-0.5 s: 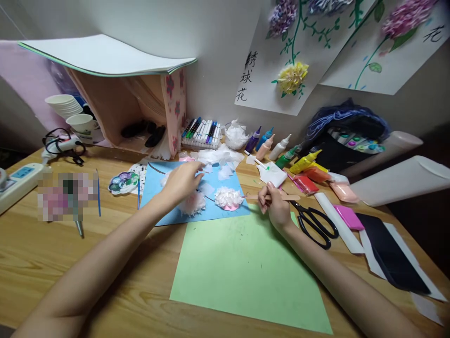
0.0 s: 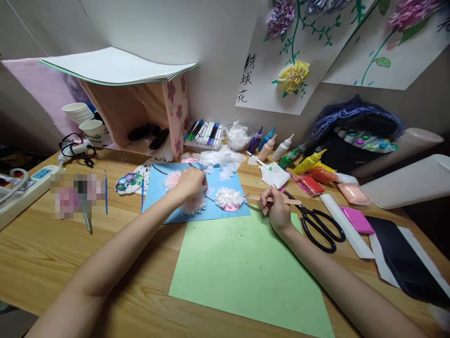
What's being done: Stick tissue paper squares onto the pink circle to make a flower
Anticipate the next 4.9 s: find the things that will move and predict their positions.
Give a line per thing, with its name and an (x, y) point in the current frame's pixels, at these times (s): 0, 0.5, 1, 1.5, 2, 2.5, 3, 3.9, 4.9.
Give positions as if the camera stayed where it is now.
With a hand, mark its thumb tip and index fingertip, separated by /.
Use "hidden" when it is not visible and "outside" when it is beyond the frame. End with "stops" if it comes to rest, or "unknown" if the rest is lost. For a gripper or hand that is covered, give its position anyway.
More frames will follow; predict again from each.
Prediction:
wooden craft stick: (274, 200) (272, 216) (246, 229) (251, 223) (248, 219) (246, 227) (246, 220) (246, 195) (244, 177)
white tissue square: (207, 176) (207, 178) (209, 183) (209, 190) (222, 213) (228, 207) hidden hidden hidden
left hand: (205, 186)/(204, 187) (207, 184)/(204, 183) (209, 183)/(206, 182) (206, 187)/(207, 188) (219, 205)/(222, 207) (220, 200)/(225, 199) (211, 183)/(218, 182) (207, 188)/(214, 188) (217, 183)/(220, 175)
right hand: (273, 185)/(263, 205) (267, 202)/(260, 222) (237, 224)/(237, 233) (240, 216)/(238, 227) (242, 212)/(239, 225) (236, 222)/(235, 230) (235, 213)/(236, 225) (234, 183)/(235, 205) (231, 177)/(231, 175)

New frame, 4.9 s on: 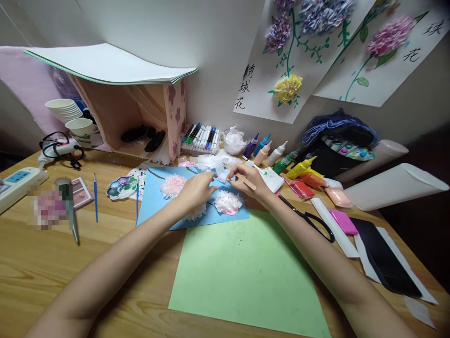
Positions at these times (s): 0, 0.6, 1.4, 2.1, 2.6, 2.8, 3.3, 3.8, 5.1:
wooden craft stick: (243, 181) (276, 203) (253, 219) (248, 226) (242, 198) (235, 182) (251, 217) (250, 224) (260, 194)
white tissue square: (221, 177) (228, 218) (222, 215) (226, 212) hidden hidden hidden hidden hidden
left hand: (216, 187)/(218, 179) (231, 214)/(227, 216) (221, 208)/(219, 209) (220, 206)/(218, 205) (212, 200)/(214, 200) (211, 197)/(213, 200) stops
right hand: (230, 181)/(230, 179) (263, 186)/(249, 201) (250, 210)/(242, 226) (241, 218)/(236, 230) (234, 184)/(235, 208) (227, 176)/(228, 196) (245, 208)/(242, 227) (242, 217)/(238, 230) (258, 179)/(253, 202)

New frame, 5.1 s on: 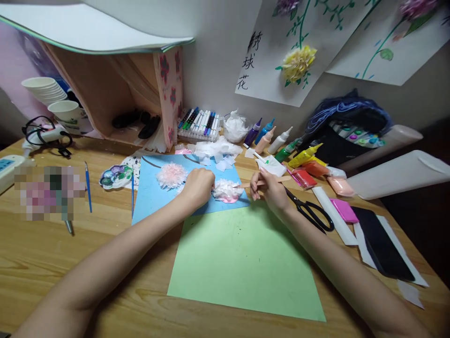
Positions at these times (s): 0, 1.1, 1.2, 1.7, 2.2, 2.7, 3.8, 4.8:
wooden craft stick: (262, 183) (276, 199) (274, 200) (279, 201) (275, 199) (263, 225) (242, 220) (276, 188)
white tissue square: hidden (215, 151) (222, 156) (235, 175) (250, 181) (220, 224) (225, 207) hidden
left hand: (208, 186)/(211, 189) (218, 156)/(213, 161) (223, 159)/(217, 165) (238, 182)/(229, 185) (252, 183)/(242, 186) (215, 218)/(215, 221) (205, 180)/(215, 178) (200, 185)/(215, 183)
right hand: (260, 167)/(254, 191) (273, 184)/(268, 204) (271, 186)/(267, 207) (272, 192)/(264, 202) (258, 194)/(265, 194) (264, 217)/(246, 229) (234, 214)/(232, 226) (251, 180)/(249, 197)

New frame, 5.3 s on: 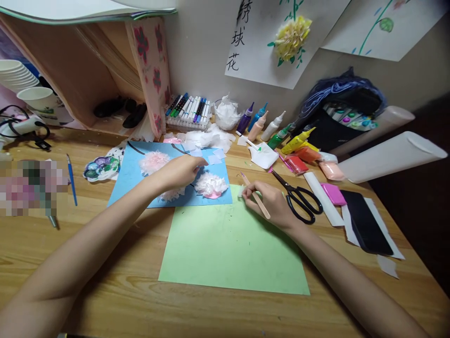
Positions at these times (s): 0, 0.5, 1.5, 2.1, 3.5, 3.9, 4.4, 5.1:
wooden craft stick: (255, 195) (251, 196) (242, 207) (230, 193) (222, 161) (248, 182) (254, 215) (242, 206)
white tissue square: (242, 192) (230, 198) (218, 194) hidden hidden hidden hidden hidden
white tissue square: hidden hidden hidden (214, 160) (211, 157) (227, 188) (221, 197) hidden
left hand: (196, 171)/(209, 167) (234, 202)/(228, 201) (210, 172)/(211, 167) (198, 171)/(204, 168) (193, 173)/(198, 175) (215, 177)/(216, 172) (216, 195)/(212, 199) (199, 165)/(205, 163)
right hand: (246, 198)/(250, 198) (235, 202)/(243, 197) (236, 200)/(228, 211) (225, 178)/(227, 200) (218, 163)/(217, 164) (233, 184)/(242, 182) (249, 207)/(241, 218) (236, 198)/(231, 211)

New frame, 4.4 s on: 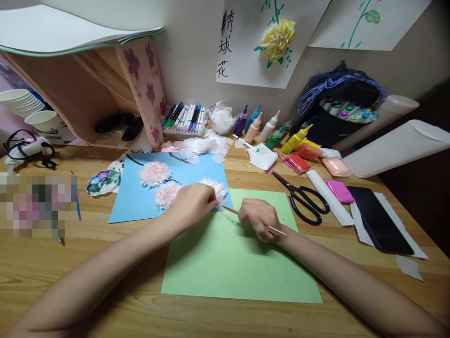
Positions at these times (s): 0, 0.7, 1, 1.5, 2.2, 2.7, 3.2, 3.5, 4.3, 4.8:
wooden craft stick: (253, 221) (242, 212) (236, 197) (231, 173) (224, 164) (253, 194) (259, 207) (250, 215) (238, 183) (246, 205)
white tissue square: (218, 159) (218, 159) (218, 159) (218, 159) (217, 158) (234, 200) (228, 203) (222, 203) hidden hidden
left hand: (215, 201)/(212, 206) (197, 173)/(203, 170) (191, 178)/(200, 173) (191, 179)/(199, 176) (188, 179)/(201, 173) (226, 193)/(222, 189) (221, 203)/(214, 208) (218, 200)/(211, 204) (190, 181)/(201, 170) (190, 183)/(201, 172)
right hand: (248, 213)/(241, 224) (234, 204)/(232, 217) (232, 183)/(232, 204) (219, 161)/(227, 183) (221, 163)/(220, 165) (240, 198)/(246, 196) (252, 202)/(247, 212) (247, 213)/(241, 223) (229, 169)/(234, 192) (241, 195)/(242, 215)

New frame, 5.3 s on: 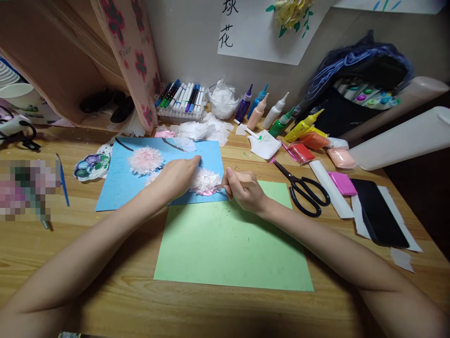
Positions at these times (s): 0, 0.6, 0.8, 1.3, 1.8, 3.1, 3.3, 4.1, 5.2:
wooden craft stick: (236, 184) (268, 138) (233, 153) (242, 135) (271, 169) (247, 202) (246, 199) (273, 171) (242, 197)
white tissue square: hidden hidden hidden (227, 138) (241, 171) (220, 189) (218, 187) hidden hidden
white tissue square: hidden hidden hidden hidden hidden (240, 171) (240, 171) (240, 171) (220, 200)
left hand: (187, 170)/(197, 161) (185, 170)/(197, 161) (182, 170)/(196, 159) (180, 170)/(196, 159) (238, 174)/(233, 168) (196, 157)/(197, 152) (199, 157)/(197, 151) (198, 160)/(197, 154) (219, 198)/(215, 200)
right hand: (227, 170)/(230, 195) (242, 125)/(241, 154) (224, 147)/(226, 145) (232, 143)/(230, 145) (254, 170)/(259, 167) (242, 199)/(235, 208) (242, 192)/(238, 206) (258, 154)/(252, 179) (228, 199)/(231, 199)

